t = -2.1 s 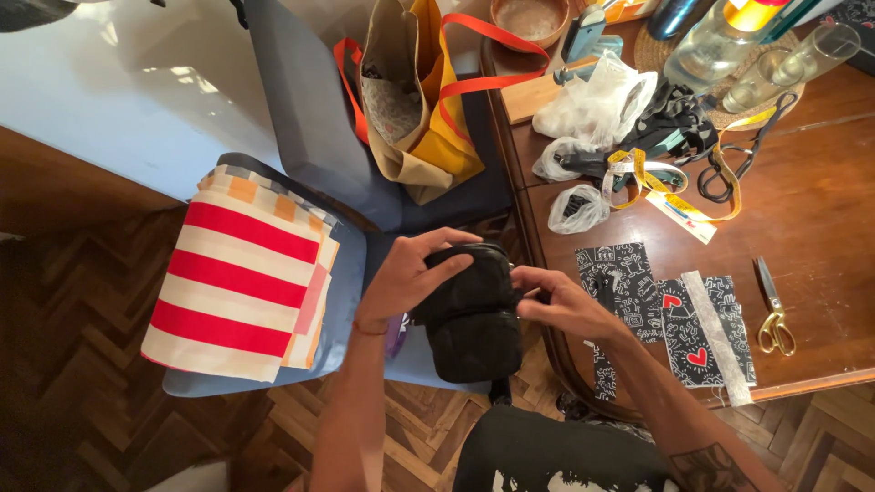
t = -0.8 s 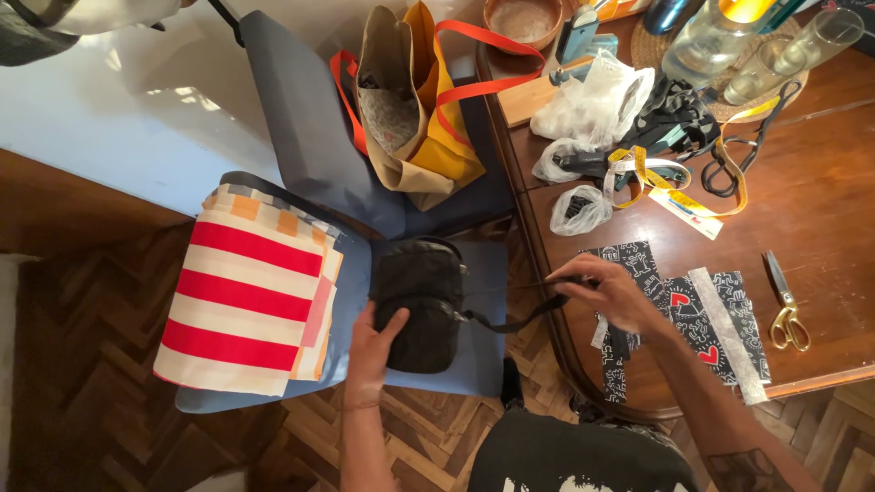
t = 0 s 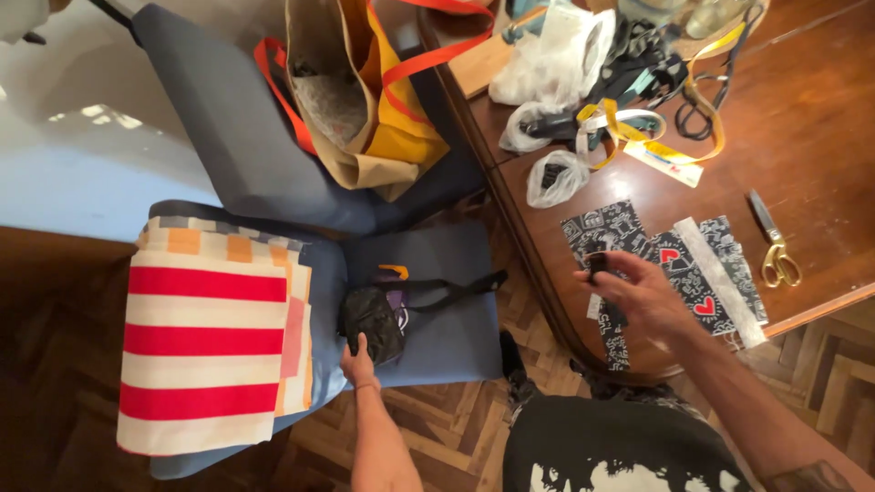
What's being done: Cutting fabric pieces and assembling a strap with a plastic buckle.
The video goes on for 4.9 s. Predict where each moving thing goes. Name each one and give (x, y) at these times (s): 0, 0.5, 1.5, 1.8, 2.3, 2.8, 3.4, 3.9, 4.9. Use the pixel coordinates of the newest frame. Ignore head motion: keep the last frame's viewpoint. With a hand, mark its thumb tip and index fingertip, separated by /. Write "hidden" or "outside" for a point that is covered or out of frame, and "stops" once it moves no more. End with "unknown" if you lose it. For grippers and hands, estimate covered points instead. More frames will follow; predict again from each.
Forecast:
black pouch bag with strap: (372, 323) (389, 333) stops
black plastic side-release buckle: (597, 265) (611, 286) (561, 334) (580, 337) (595, 346) (602, 351) (607, 347) (617, 384) (662, 383)
left hand: (360, 322)/(346, 332) (380, 355)/(359, 357) (567, 331)/(559, 315) (587, 340)/(577, 320) (595, 354)/(596, 325) (598, 363)/(599, 334) (578, 368)/(570, 335) (611, 403)/(609, 368) (655, 395)/(664, 368)
right hand: (599, 280)/(591, 261) (612, 296)/(602, 284) (570, 338)/(564, 322) (582, 349)/(583, 324) (602, 352)/(602, 335) (608, 361)/(611, 343) (654, 364)/(658, 339) (630, 400)/(633, 367) (662, 401)/(653, 374)

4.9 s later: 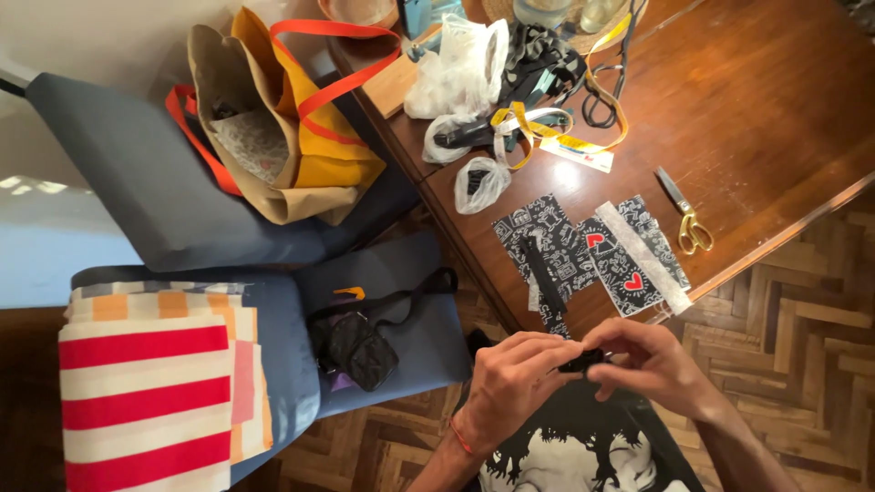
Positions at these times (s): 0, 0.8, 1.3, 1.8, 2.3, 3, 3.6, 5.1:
black plastic side-release buckle: (585, 359) (535, 177) stops
small black strap slider: hidden hidden hidden hidden hidden hidden (506, 165) (452, 254)
left hand: (580, 371)/(580, 346) (561, 335)/(549, 320) (533, 317)/(523, 305) (470, 198)/(472, 195) (479, 191)/(471, 172) (487, 184)/(486, 175) (483, 181)/(484, 179) (383, 344)/(330, 367)
right hand: (589, 376)/(581, 352) (536, 178)/(540, 169) (469, 181)/(470, 177) (502, 195)/(482, 184) (487, 184)/(494, 178) (487, 171)/(492, 160) (504, 169)/(507, 165) (450, 257)/(452, 239)

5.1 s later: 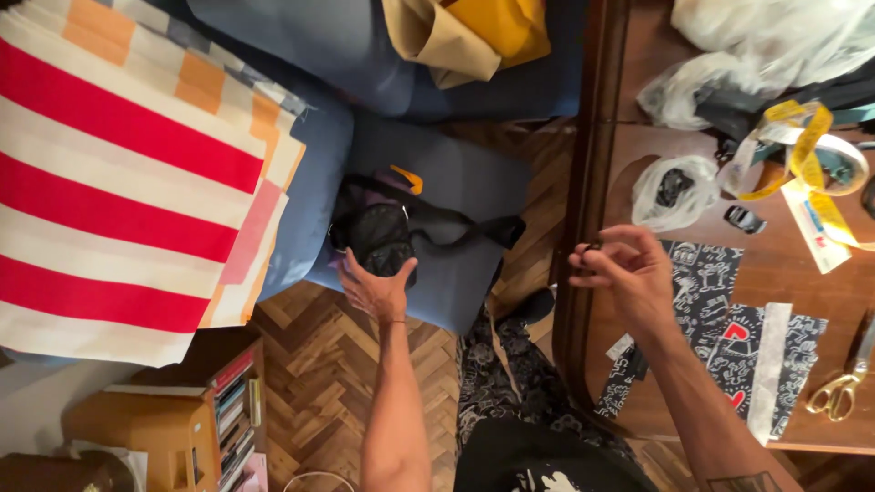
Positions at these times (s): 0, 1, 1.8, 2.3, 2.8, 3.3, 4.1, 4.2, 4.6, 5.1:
black pouch bag with strap: (377, 238) (426, 262) (422, 263) (417, 253) (410, 245) (365, 234) stops
small black strap slider: (591, 250) (443, 289) (445, 276) (447, 268) (452, 258) (473, 257) (597, 340) (621, 350) (685, 376) outside
left hand: (415, 260)/(346, 249) (421, 291)/(398, 258) (442, 290)/(411, 259) (424, 281)/(395, 257) (409, 269)/(382, 242) (383, 257)/(373, 243) (598, 344)/(600, 335) (627, 354)/(631, 341) (689, 395)/(691, 362) outside
right hand: (587, 253)/(604, 231) (438, 297)/(442, 254) (440, 298)/(433, 256) (449, 277)/(449, 258) (450, 269)/(451, 244) (472, 267)/(479, 245) (593, 339)/(593, 322) (612, 346)/(614, 330) (662, 371)/(667, 348) (760, 450)/(772, 435)

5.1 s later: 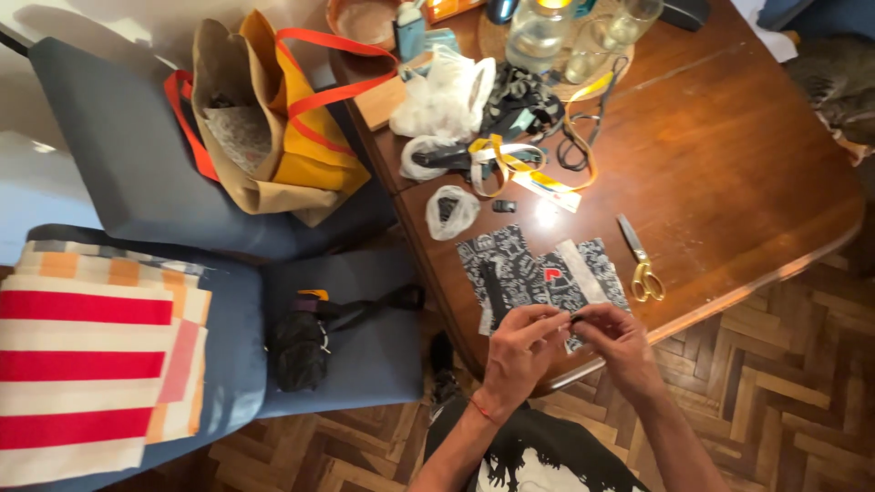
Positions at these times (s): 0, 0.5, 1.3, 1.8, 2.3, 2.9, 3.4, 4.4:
small black strap slider: (574, 320) (668, 257) stops
black webbing strap: (524, 102) (524, 102) (524, 102) (527, 100) (536, 92) (538, 130) (532, 132) (527, 151)
gold-handled scissors: (640, 262) (640, 262) (640, 262) (640, 262) (640, 262) (640, 262) (637, 268) (678, 248)
left hand: (566, 331)/(569, 314) (571, 447)/(570, 426) (510, 363)/(510, 352) (424, 353)/(428, 349) (517, 246)/(521, 242) (582, 207)/(571, 198) (572, 226)/(565, 201) (566, 238)/(576, 207)
right hand: (570, 325)/(573, 312) (660, 260)/(664, 252) (643, 190)/(650, 177) (566, 122)/(563, 134) (629, 139)/(642, 121) (599, 257)/(603, 256) (641, 295)/(647, 285) (672, 282)/(671, 255)

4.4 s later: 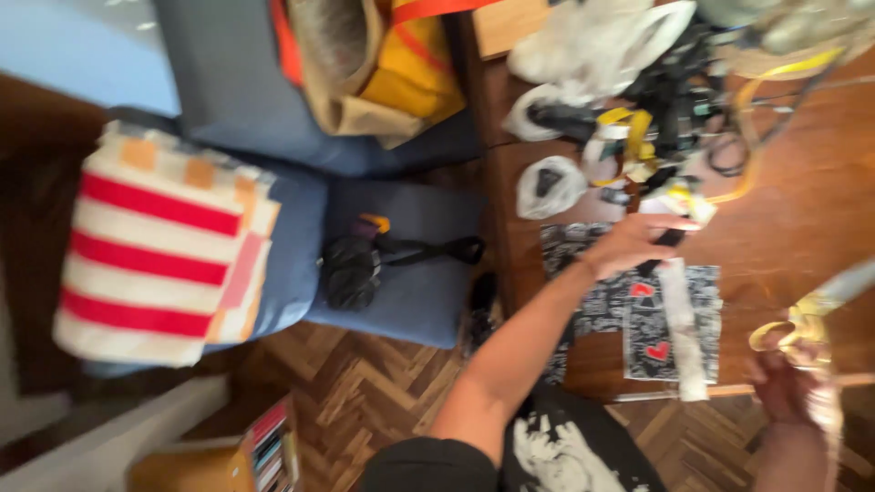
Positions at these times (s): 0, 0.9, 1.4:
black webbing strap: (667, 144) (687, 125) (687, 124)
gold-handled scissors: (813, 312) (684, 327) (687, 283)
left hand: (672, 257)/(699, 225) (641, 265)/(681, 225) (637, 270)/(685, 235)
right hand: (788, 350)/(799, 316) (681, 347)/(673, 355) (694, 309)/(699, 321)

